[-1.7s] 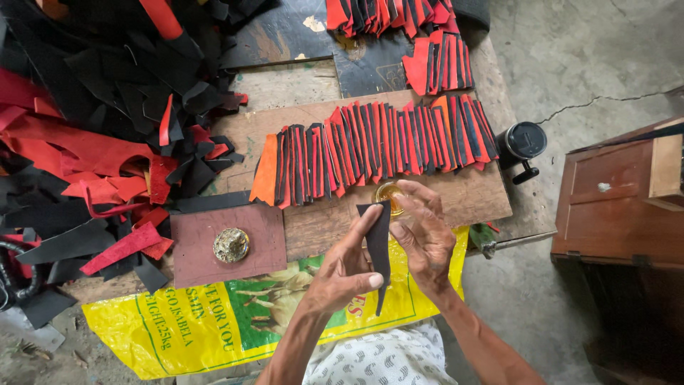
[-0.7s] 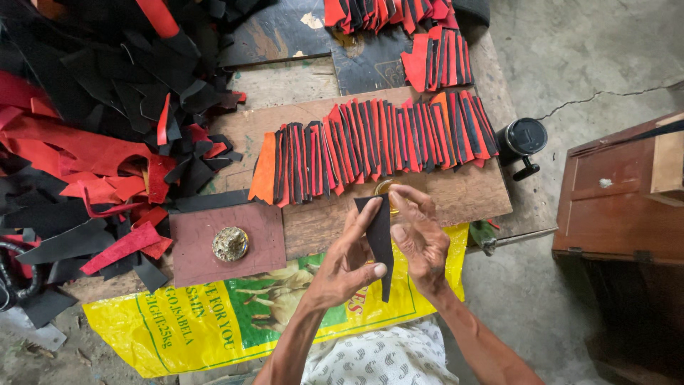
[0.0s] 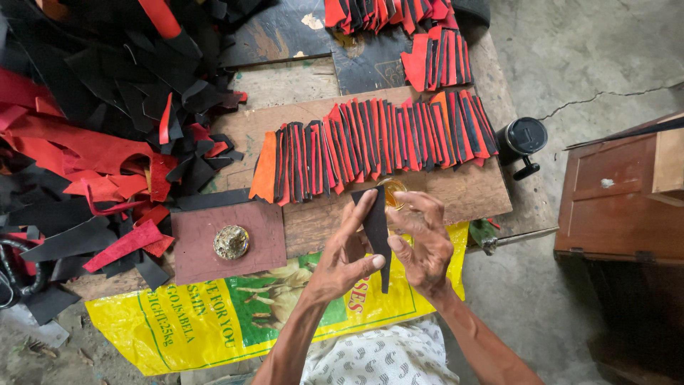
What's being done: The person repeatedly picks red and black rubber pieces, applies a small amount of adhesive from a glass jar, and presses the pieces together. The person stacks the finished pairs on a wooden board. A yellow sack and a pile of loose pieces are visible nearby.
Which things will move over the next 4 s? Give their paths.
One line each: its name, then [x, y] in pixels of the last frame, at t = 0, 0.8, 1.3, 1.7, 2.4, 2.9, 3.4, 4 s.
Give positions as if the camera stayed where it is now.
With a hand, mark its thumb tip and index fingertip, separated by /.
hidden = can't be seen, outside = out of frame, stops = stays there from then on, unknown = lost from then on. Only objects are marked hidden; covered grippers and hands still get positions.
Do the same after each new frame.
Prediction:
black tapered rubber piece: [376, 229] [372, 221] [369, 218] [357, 200] [362, 201] [364, 202] [360, 200] [352, 201]
left hand: [386, 263]/[374, 192] [383, 255]/[366, 183] [381, 251]/[363, 182] [372, 229]/[355, 183] [381, 245]/[360, 181] [380, 249]/[363, 185] [378, 243]/[360, 180] [366, 239]/[347, 183]
right hand: [389, 241]/[390, 213] [394, 251]/[388, 221] [398, 251]/[391, 232] [410, 248]/[401, 221] [390, 248]/[383, 211] [388, 245]/[384, 212] [390, 248]/[383, 225] [420, 219]/[398, 204]

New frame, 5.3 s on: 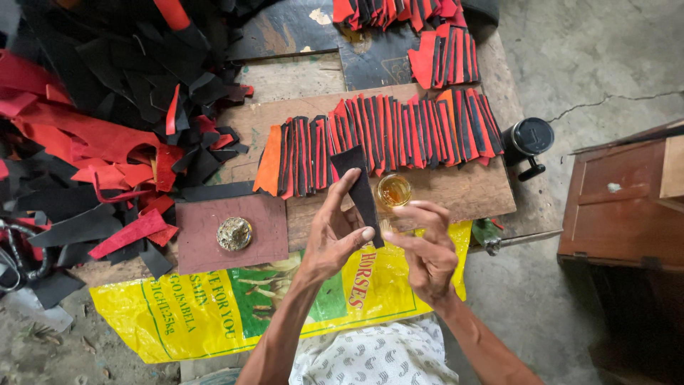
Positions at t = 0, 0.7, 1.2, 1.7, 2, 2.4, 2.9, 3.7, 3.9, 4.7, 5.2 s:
black tapered rubber piece: [361, 192] [360, 187] [356, 184] [343, 181] [346, 182] [343, 179] [339, 179] [370, 216] [371, 215] [373, 205] [365, 189]
left hand: [373, 231]/[357, 170] [375, 227]/[353, 168] [371, 223]/[349, 166] [367, 219]/[334, 163] [370, 220]/[334, 162] [368, 216]/[332, 158] [364, 217]/[329, 158] [359, 256]/[369, 194] [360, 255]/[372, 192] [369, 241]/[370, 181] [372, 220]/[361, 166]
right hand: [406, 242]/[384, 230] [405, 238]/[386, 224] [409, 238]/[383, 238] [404, 250]/[392, 212] [394, 255]/[380, 213] [392, 257]/[377, 216] [396, 250]/[378, 227] [408, 200]/[394, 165] [410, 203]/[400, 169] [406, 231]/[388, 221] [441, 179]/[443, 147]

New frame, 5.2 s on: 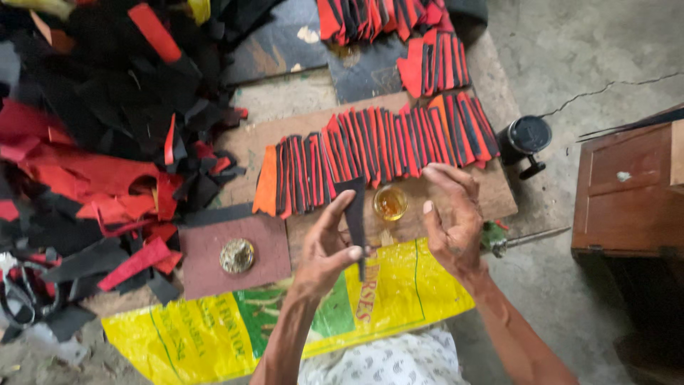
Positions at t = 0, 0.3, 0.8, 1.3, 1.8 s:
black tapered rubber piece: [355, 218] [357, 138] [395, 83] [412, 90] [413, 96]
left hand: [363, 250]/[350, 193] [361, 169]/[350, 109] [395, 104]/[392, 64] [414, 106]/[412, 68] [415, 113]/[414, 72]
right hand: [430, 202]/[428, 171] [433, 229]/[452, 189] [461, 138]/[499, 103] [433, 93]/[459, 45] [418, 103]/[441, 45]

